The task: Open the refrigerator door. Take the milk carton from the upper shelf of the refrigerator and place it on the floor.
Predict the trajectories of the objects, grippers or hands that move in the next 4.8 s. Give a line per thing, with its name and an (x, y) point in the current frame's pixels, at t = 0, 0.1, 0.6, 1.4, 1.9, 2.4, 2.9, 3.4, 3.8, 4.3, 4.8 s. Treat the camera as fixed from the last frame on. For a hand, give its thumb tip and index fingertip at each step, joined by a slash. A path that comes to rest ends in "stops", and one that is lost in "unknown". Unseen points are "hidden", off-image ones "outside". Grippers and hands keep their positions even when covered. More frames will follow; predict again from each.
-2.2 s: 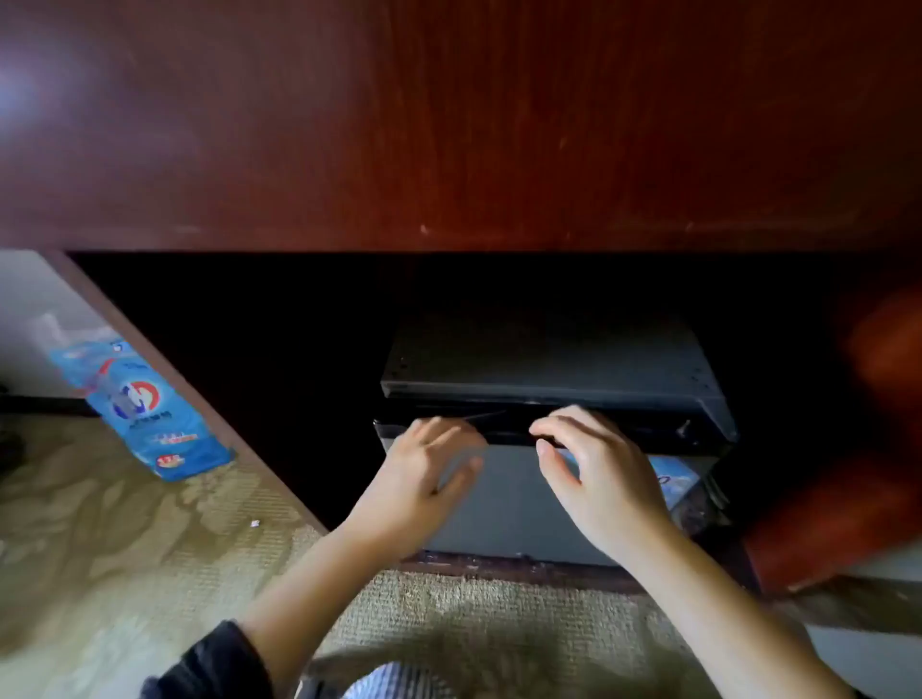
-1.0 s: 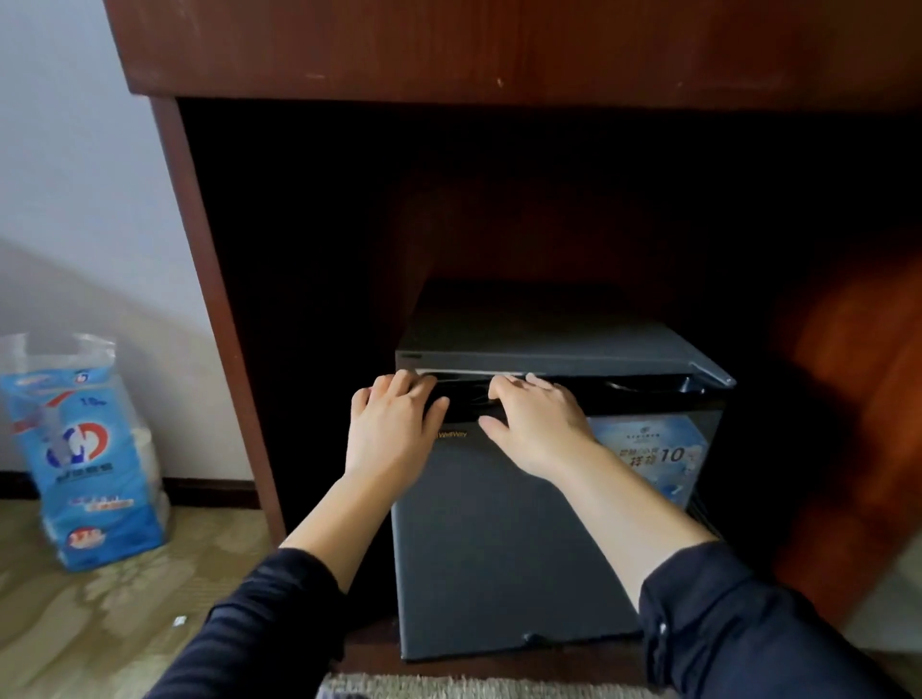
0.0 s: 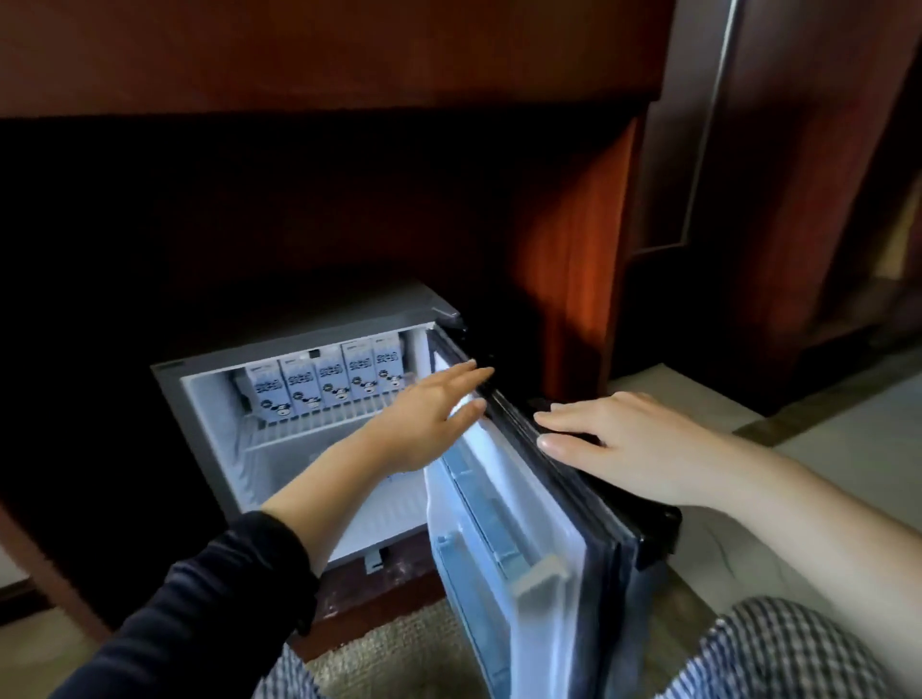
mini refrigerator door: (519, 555) (534, 541) (576, 484) (570, 441) (564, 421) stops
left hand: (487, 398)/(495, 362) (522, 390)/(536, 356) (571, 370)/(569, 324) (554, 341)/(545, 299) (489, 356)/(486, 331) (296, 389)/(299, 342) (274, 393)/(258, 359) (276, 402)/(259, 379) (260, 396)/(243, 357) (272, 394)/(253, 364) (272, 397)/(263, 379)
right hand: (532, 437)/(521, 404) (571, 434)/(560, 405) (631, 378)/(634, 328) (591, 326)/(611, 289) (525, 331)/(532, 295) (367, 379)/(383, 367) (305, 401)/(310, 390) (310, 397)/(305, 364) (287, 394)/(286, 357) (290, 404)/(291, 372) (271, 399)/(277, 374)

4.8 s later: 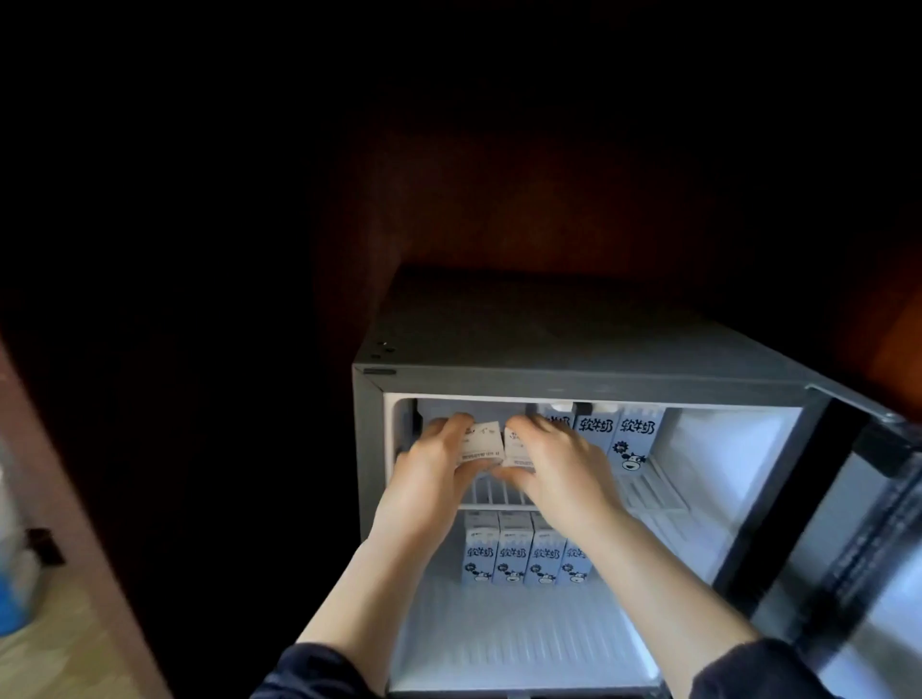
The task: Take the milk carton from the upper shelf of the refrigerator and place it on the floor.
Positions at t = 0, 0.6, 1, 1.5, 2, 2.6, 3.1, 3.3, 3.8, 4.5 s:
small blue-white milk carton: (480, 450) (551, 579) hidden hidden outside outside outside outside stops
small blue-white milk carton: (519, 451) (668, 589) hidden hidden outside outside outside outside stops
left hand: (487, 450)/(478, 415) (603, 544)/(577, 473) unknown
right hand: (485, 452)/(498, 414) (605, 530)/(644, 463) unknown

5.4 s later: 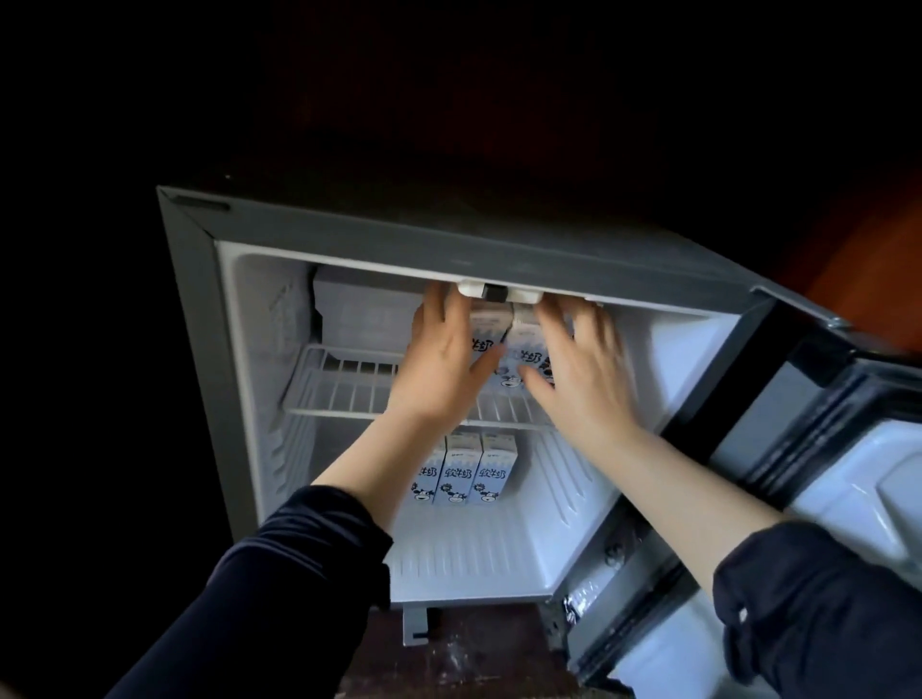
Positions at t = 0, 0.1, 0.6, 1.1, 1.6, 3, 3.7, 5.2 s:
small blue-white milk carton: (487, 340) (492, 344) (476, 371) (628, 571) outside outside outside outside
small blue-white milk carton: (527, 343) (534, 347) (544, 386) (905, 659) hidden outside outside outside
left hand: (500, 339)/(468, 274) (505, 351)/(480, 304) (495, 371)/(471, 329) (805, 630)/(706, 533) unknown
right hand: (528, 379)/(541, 305) (532, 389)/(544, 323) (524, 385)/(555, 343) outside/(893, 475) unknown

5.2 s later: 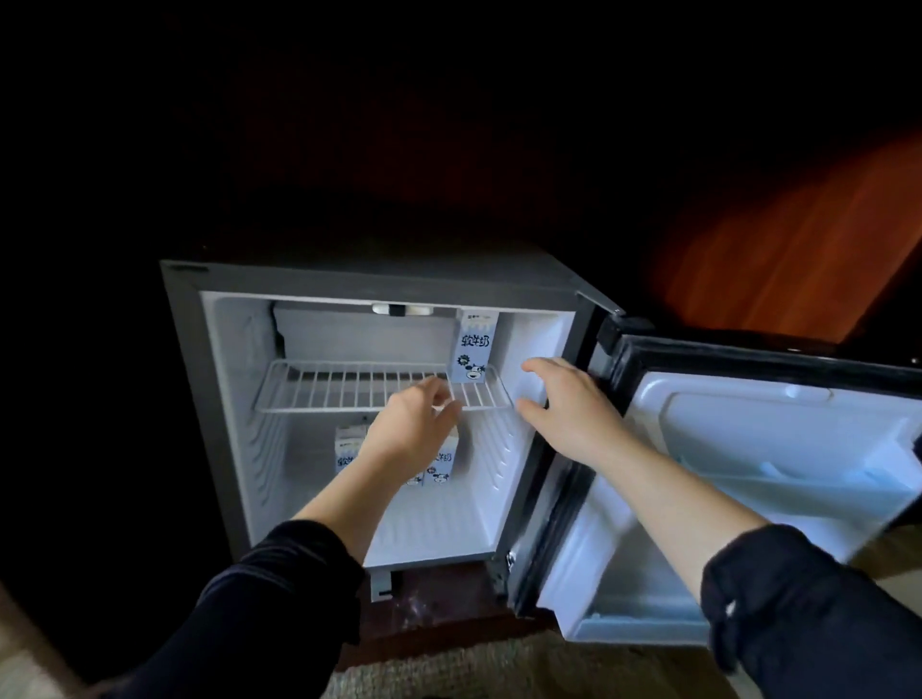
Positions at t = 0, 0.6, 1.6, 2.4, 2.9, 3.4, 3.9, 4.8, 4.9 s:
small blue-white milk carton: (473, 346) (471, 346) (502, 404) outside outside outside outside hidden hidden
left hand: (456, 400)/(447, 401) (460, 383)/(441, 345) (504, 438)/(493, 407) outside outside outside outside (580, 643)/(541, 619) (517, 594)/(484, 576)
right hand: (522, 394)/(522, 360) (475, 355)/(479, 299) (502, 396)/(510, 374) outside outside outside outside (646, 638)/(639, 612) (593, 592)/(594, 577)

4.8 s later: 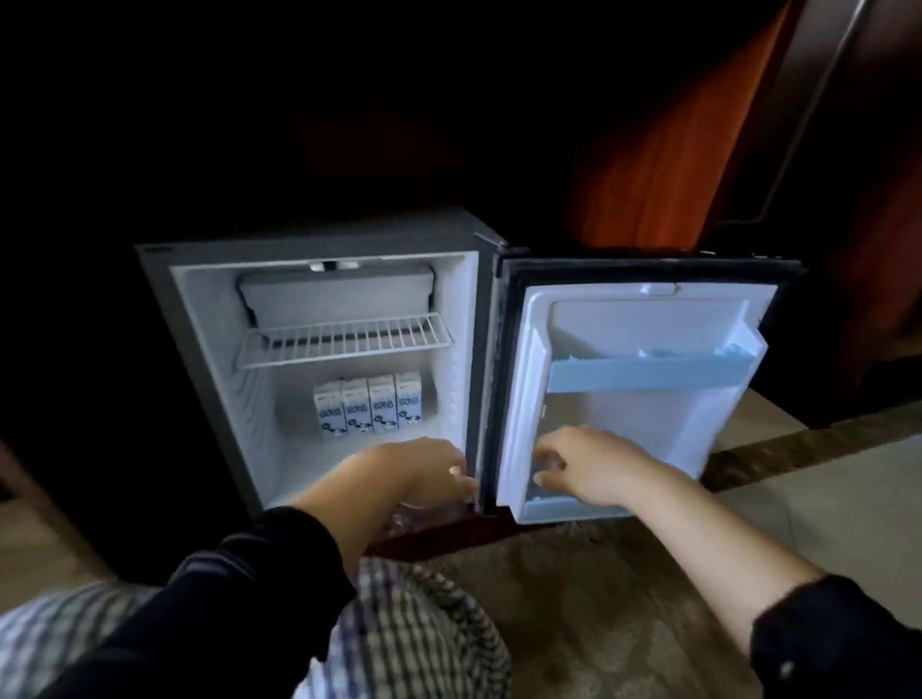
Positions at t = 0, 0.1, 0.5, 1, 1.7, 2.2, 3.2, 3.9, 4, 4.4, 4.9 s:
small blue-white milk carton: (330, 409) (330, 409) (330, 409) (330, 409) (330, 409) (340, 418) (345, 440) (573, 473) (637, 520) outside outside
small blue-white milk carton: (356, 406) (356, 406) (356, 406) (356, 406) (356, 406) (357, 414) (398, 439) (663, 498) (747, 551) outside outside
left hand: (479, 477)/(461, 476) (432, 451)/(416, 452) (317, 403)/(309, 405) (317, 408)/(315, 399) (328, 423)/(323, 386) (328, 421)/(327, 398) (357, 413)/(343, 404) (609, 441)/(584, 416) (675, 486)/(648, 465) outside/(823, 649) outside
right hand: (529, 472)/(533, 462) (489, 445)/(497, 441) (363, 402)/(374, 403) (350, 410)/(351, 396) (355, 432)/(351, 387) (355, 421)/(348, 388) (383, 427)/(396, 410) (644, 471)/(684, 458) (721, 516)/(758, 499) outside outside

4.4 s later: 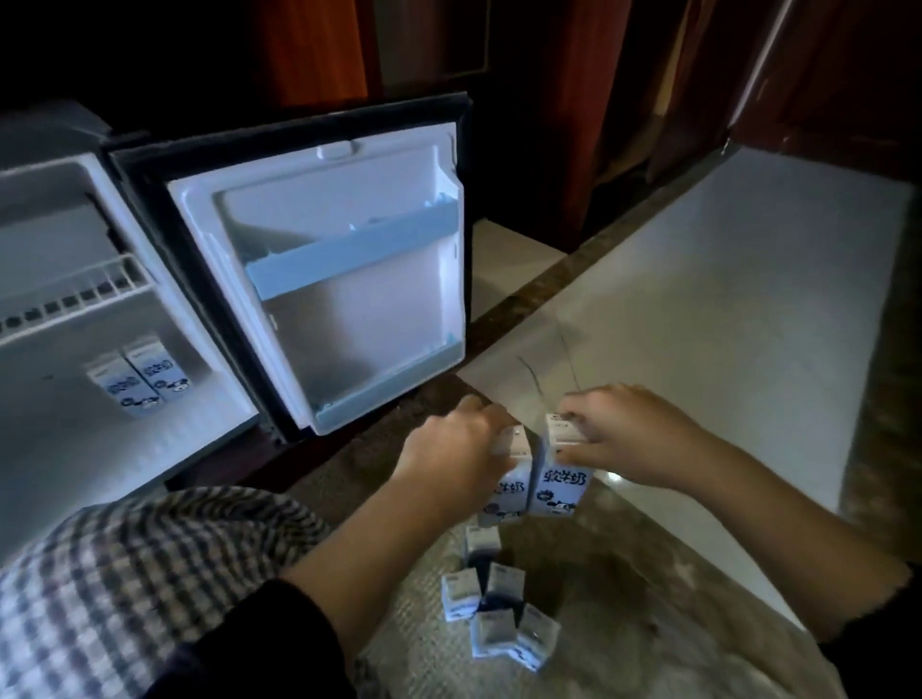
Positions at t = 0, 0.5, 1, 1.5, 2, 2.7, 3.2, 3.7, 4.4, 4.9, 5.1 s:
small blue-white milk carton: (506, 473) (558, 524) (548, 555) (539, 556) (527, 555) hidden hidden hidden hidden hidden hidden
small blue-white milk carton: (563, 466) (600, 560) (578, 585) (562, 586) (553, 599) hidden hidden hidden hidden hidden hidden
left hand: (519, 450)/(511, 419) (545, 529)/(554, 495) (524, 555)/(549, 527) (518, 558)/(524, 542) (514, 504)/(502, 510) (232, 394)/(232, 396) (4, 378)/(4, 397) (11, 382)/(20, 393) (102, 386)/(77, 348) (119, 387)/(94, 362) (106, 388)/(90, 369)
right hand: (551, 452)/(559, 434) (598, 548)/(601, 525) (574, 611)/(586, 585) (570, 583)/(568, 572) (556, 505)/(555, 515) (302, 377)/(305, 371) (73, 346)/(81, 354) (79, 351)/(88, 360) (141, 369)/(111, 333) (159, 378)/(131, 347) (155, 374)/(135, 351)

